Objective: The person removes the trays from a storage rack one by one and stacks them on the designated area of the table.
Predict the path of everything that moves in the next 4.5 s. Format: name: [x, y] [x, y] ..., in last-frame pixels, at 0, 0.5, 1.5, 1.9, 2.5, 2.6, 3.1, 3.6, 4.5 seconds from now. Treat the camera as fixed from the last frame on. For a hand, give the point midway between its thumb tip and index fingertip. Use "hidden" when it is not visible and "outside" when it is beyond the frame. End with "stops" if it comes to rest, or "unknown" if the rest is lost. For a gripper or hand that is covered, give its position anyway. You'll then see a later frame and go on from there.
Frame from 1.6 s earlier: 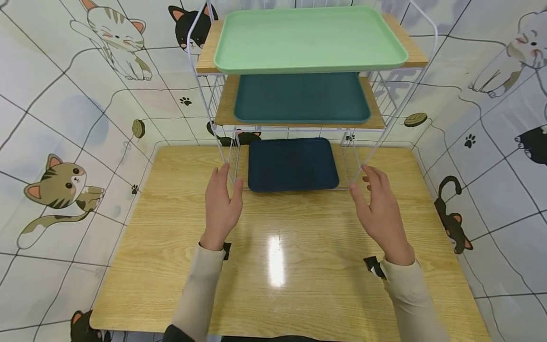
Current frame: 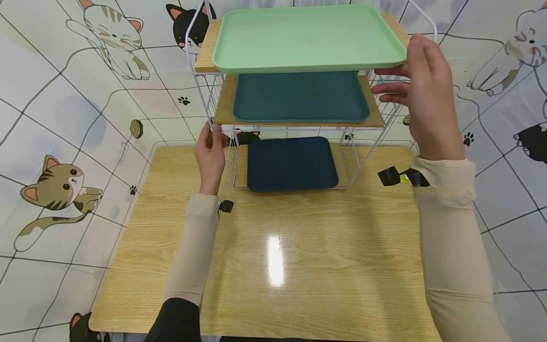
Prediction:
light green tray: [306, 39] [305, 39] [306, 39] [311, 35] [322, 44] [323, 47] [328, 59] [325, 79] [322, 104]
right hand: [413, 39] [398, 44] [393, 48] [412, 51] [426, 69] [427, 73] [437, 92] [428, 116] [424, 142]

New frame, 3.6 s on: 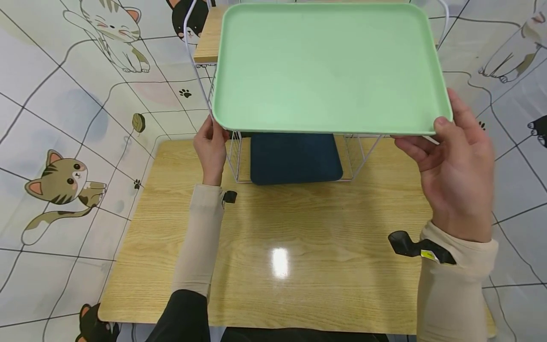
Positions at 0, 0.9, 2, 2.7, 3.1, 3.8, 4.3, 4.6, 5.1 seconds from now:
light green tray: [329, 67] [326, 94] [326, 114] [325, 133] [322, 140] [318, 157] [317, 164] [317, 169] [314, 175]
right hand: [439, 105] [434, 132] [428, 158] [420, 177] [411, 181] [400, 192] [396, 199] [394, 204] [389, 208]

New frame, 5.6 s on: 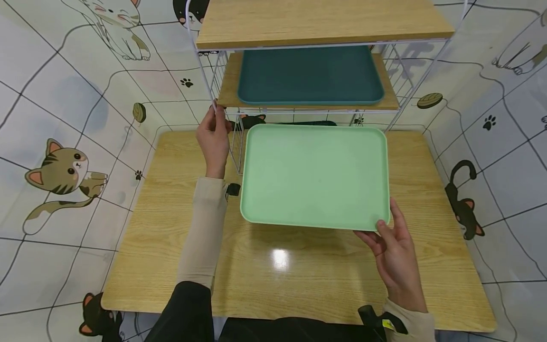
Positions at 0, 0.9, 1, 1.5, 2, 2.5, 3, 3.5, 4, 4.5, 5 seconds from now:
light green tray: [315, 176] [314, 179] [313, 180] [312, 183] [310, 187] [307, 192] [306, 197] [305, 199] [304, 202] [303, 205] [302, 209]
right hand: [388, 207] [381, 208] [380, 208] [376, 209] [373, 213] [368, 216] [365, 219] [362, 222] [360, 223] [359, 226] [359, 229]

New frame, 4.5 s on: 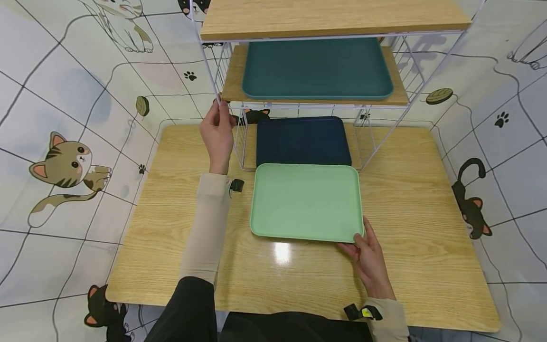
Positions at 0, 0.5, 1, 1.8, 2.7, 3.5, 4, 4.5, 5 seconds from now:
right hand: [364, 224] [363, 228] [363, 230] [360, 231] [357, 227] [359, 230] [358, 231] [359, 229] [370, 181]

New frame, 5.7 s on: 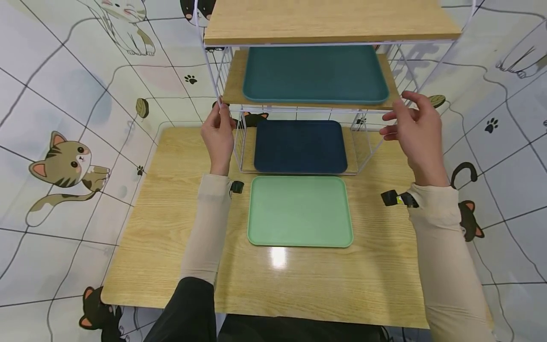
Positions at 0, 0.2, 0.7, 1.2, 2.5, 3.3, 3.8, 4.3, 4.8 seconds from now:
teal tray: [315, 74] [315, 74] [316, 74] [315, 77] [324, 91] [329, 109] [326, 122] [325, 133] [325, 146]
right hand: [402, 97] [397, 91] [386, 87] [384, 96] [403, 113] [408, 139] [407, 152] [407, 164] [405, 177]

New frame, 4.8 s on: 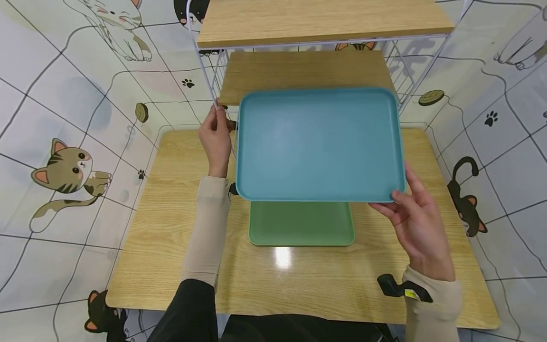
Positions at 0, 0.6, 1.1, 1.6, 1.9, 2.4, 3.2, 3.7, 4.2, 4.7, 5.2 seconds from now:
teal tray: [320, 145] [314, 157] [311, 163] [309, 170] [309, 174] [308, 180] [307, 195] [306, 200] [305, 204] [304, 207] [304, 208]
right hand: [401, 174] [391, 184] [386, 191] [382, 197] [382, 199] [379, 205] [375, 218] [369, 223] [364, 226] [361, 228] [360, 229]

